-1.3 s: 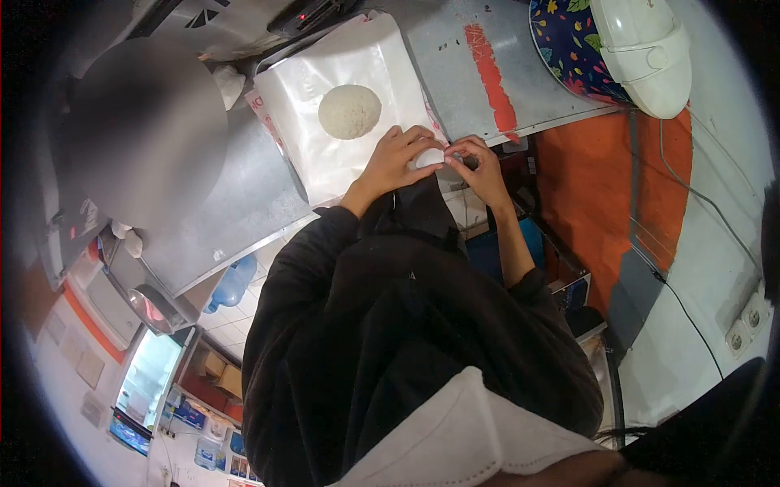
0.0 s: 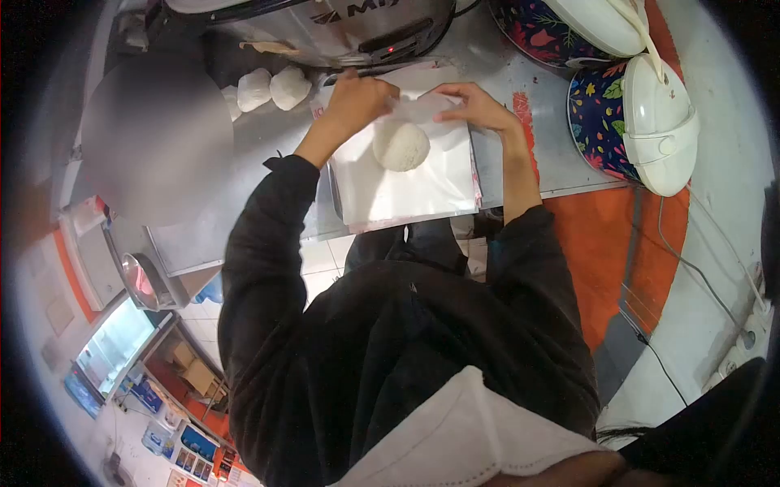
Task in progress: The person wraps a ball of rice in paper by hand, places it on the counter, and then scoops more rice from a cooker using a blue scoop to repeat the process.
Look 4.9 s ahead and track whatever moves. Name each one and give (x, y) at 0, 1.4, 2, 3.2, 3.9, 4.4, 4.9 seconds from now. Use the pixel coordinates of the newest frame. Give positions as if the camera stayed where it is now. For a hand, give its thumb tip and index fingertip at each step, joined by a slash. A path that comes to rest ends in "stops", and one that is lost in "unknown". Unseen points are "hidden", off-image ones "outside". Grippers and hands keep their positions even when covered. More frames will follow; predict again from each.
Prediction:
rice ball in white wrapping paper: (400, 145) (396, 159) (403, 147) (398, 146) (402, 172) (349, 166) (173, 231)
left hand: (385, 115)/(394, 87) (428, 167)/(439, 138) (369, 157)/(366, 147) (371, 141)/(373, 130) (390, 136)/(376, 136) (362, 162)/(354, 134) (193, 217)/(187, 189)
right hand: (436, 105)/(430, 92) (451, 192)/(443, 174) (443, 135)/(451, 130) (434, 142)/(426, 125) (423, 163)/(417, 150) (387, 136)/(382, 133) (193, 176)/(191, 139)

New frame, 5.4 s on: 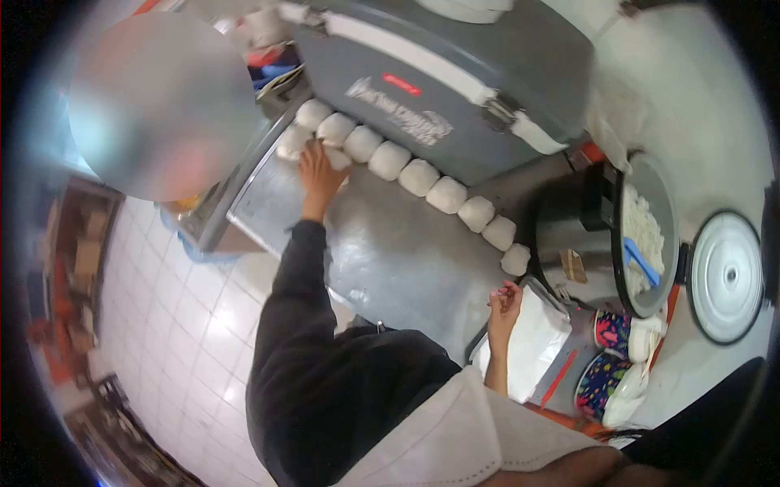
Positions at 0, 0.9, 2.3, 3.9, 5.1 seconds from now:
rice ball in white wrapping paper: (334, 156) (415, 170) (415, 170) hidden hidden
blue rice scoop: (636, 258) (635, 227) (616, 227) (552, 347) hidden
left hand: (348, 164)/(322, 141) (601, 241)/(609, 202) (606, 254)/(609, 209) (497, 353)/(527, 316) (523, 394)/(532, 389)
right hand: (493, 288)/(507, 279) (643, 239)/(645, 212) (621, 255)/(622, 222) (555, 357)/(561, 343) (645, 330)/(650, 321)

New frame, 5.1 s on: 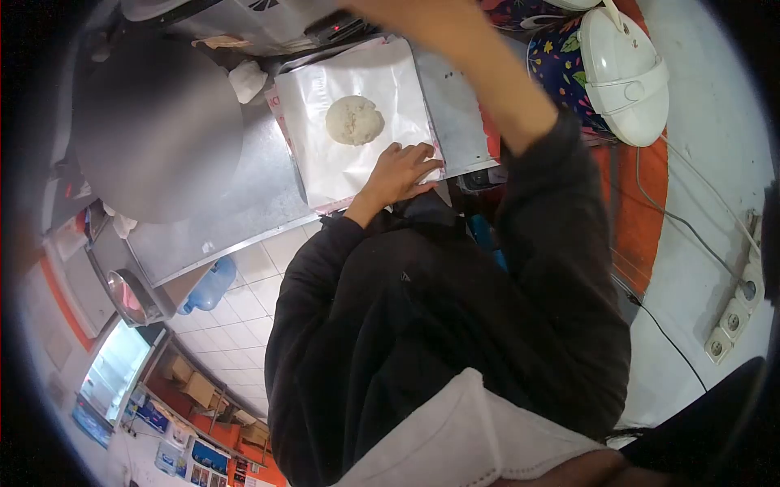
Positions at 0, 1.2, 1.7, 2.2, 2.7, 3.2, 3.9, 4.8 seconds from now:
left hand: (433, 177)/(440, 161) (426, 177)/(424, 168) (409, 170)/(410, 166) (410, 184)/(410, 177) (337, 98)/(345, 78) (360, 104)/(382, 86) (368, 130)/(387, 105) (317, 120)/(307, 113)
right hand: outside (446, 163)/(448, 159) (417, 166)/(417, 164) (405, 124)/(416, 129) (382, 81)/(374, 69) (410, 122)/(413, 114) (405, 183)/(393, 169) (398, 109)/(405, 105)

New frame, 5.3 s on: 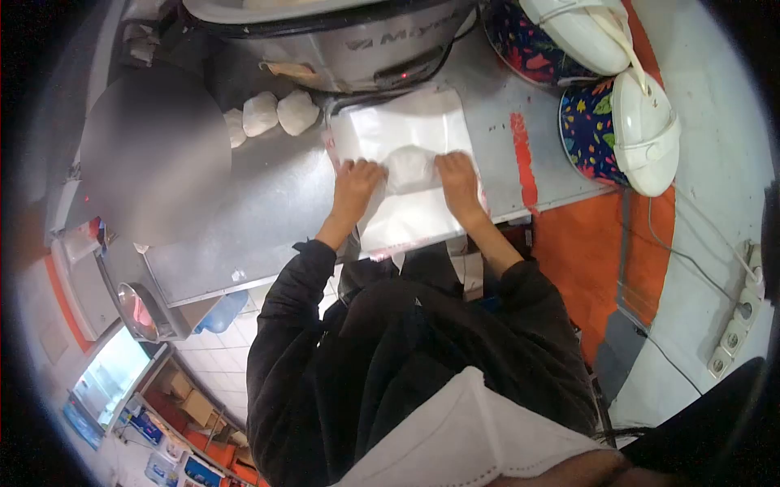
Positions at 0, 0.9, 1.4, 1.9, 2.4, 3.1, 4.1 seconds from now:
rice ball in white wrapping paper: (409, 169) (413, 179) (417, 172) (313, 199) (175, 216) (161, 216) (165, 219)
left hand: (370, 178)/(371, 167) (395, 161)/(394, 161) (411, 171)/(393, 160) (318, 217)/(287, 194) (174, 212)/(167, 215) (167, 207)/(145, 209) (216, 28)/(185, 28)
right hand: (442, 167)/(439, 156) (439, 177)/(434, 162) (433, 182)/(429, 166) (317, 176)/(305, 183) (267, 157)/(278, 131) outside outside

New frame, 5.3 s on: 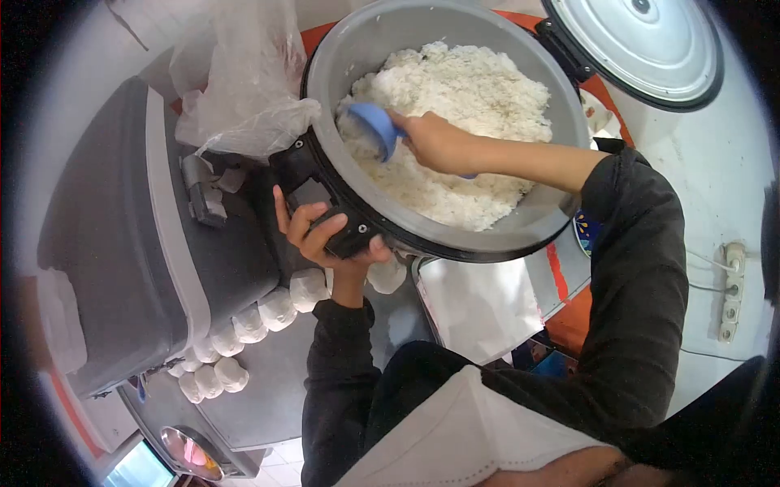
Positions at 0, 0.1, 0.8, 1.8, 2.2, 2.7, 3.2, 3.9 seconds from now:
rice ball in white wrapping paper: hidden hidden hidden (512, 293) (497, 296) (483, 300) stops
blue rice scoop: (375, 128) (376, 149) (394, 174) (521, 305) (491, 304) (590, 291) hidden hidden
left hand: (388, 229)/(340, 217) (383, 228)/(338, 217) (387, 225)/(343, 210) (482, 332)/(469, 299) (475, 341)/(456, 296) (491, 333)/(487, 318) unknown
right hand: (414, 141)/(393, 119) (421, 156)/(388, 125) (440, 192)/(406, 163) (533, 321)/(525, 298) (510, 304)/(496, 302) (590, 277)/(602, 261) unknown

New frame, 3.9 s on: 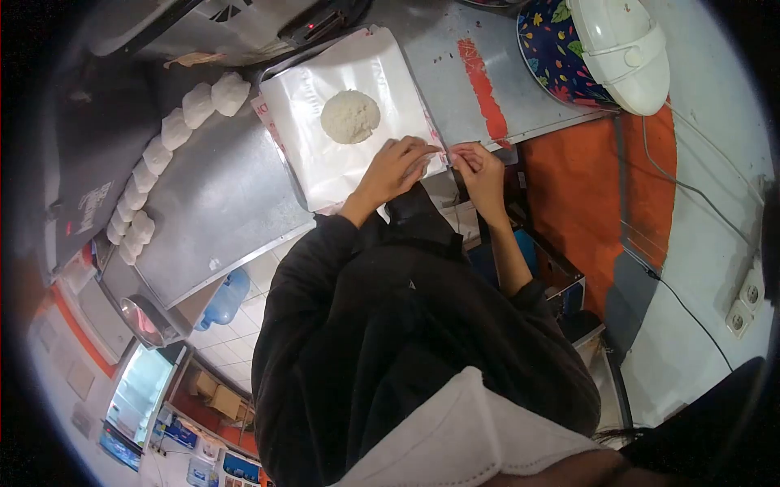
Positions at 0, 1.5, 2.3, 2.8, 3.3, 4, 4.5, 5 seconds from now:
rice ball in white wrapping paper: (350, 117) (353, 120) (349, 133) (352, 120) (353, 120) (356, 125) (356, 120) (362, 125)
left hand: (426, 163)/(434, 146) (359, 96)/(376, 78) (376, 136)/(385, 109) (312, 136)/(307, 128) (319, 133)/(313, 122) (314, 142)/(320, 132) (323, 122)/(317, 113) (331, 104)/(324, 103)
right hand: (455, 149)/(451, 142) (407, 110)/(401, 101) (412, 130)/(397, 113) (385, 93)/(393, 84) (381, 101)/(374, 87) (392, 114)/(385, 108) (377, 105)/(367, 91) (385, 125)/(373, 113)

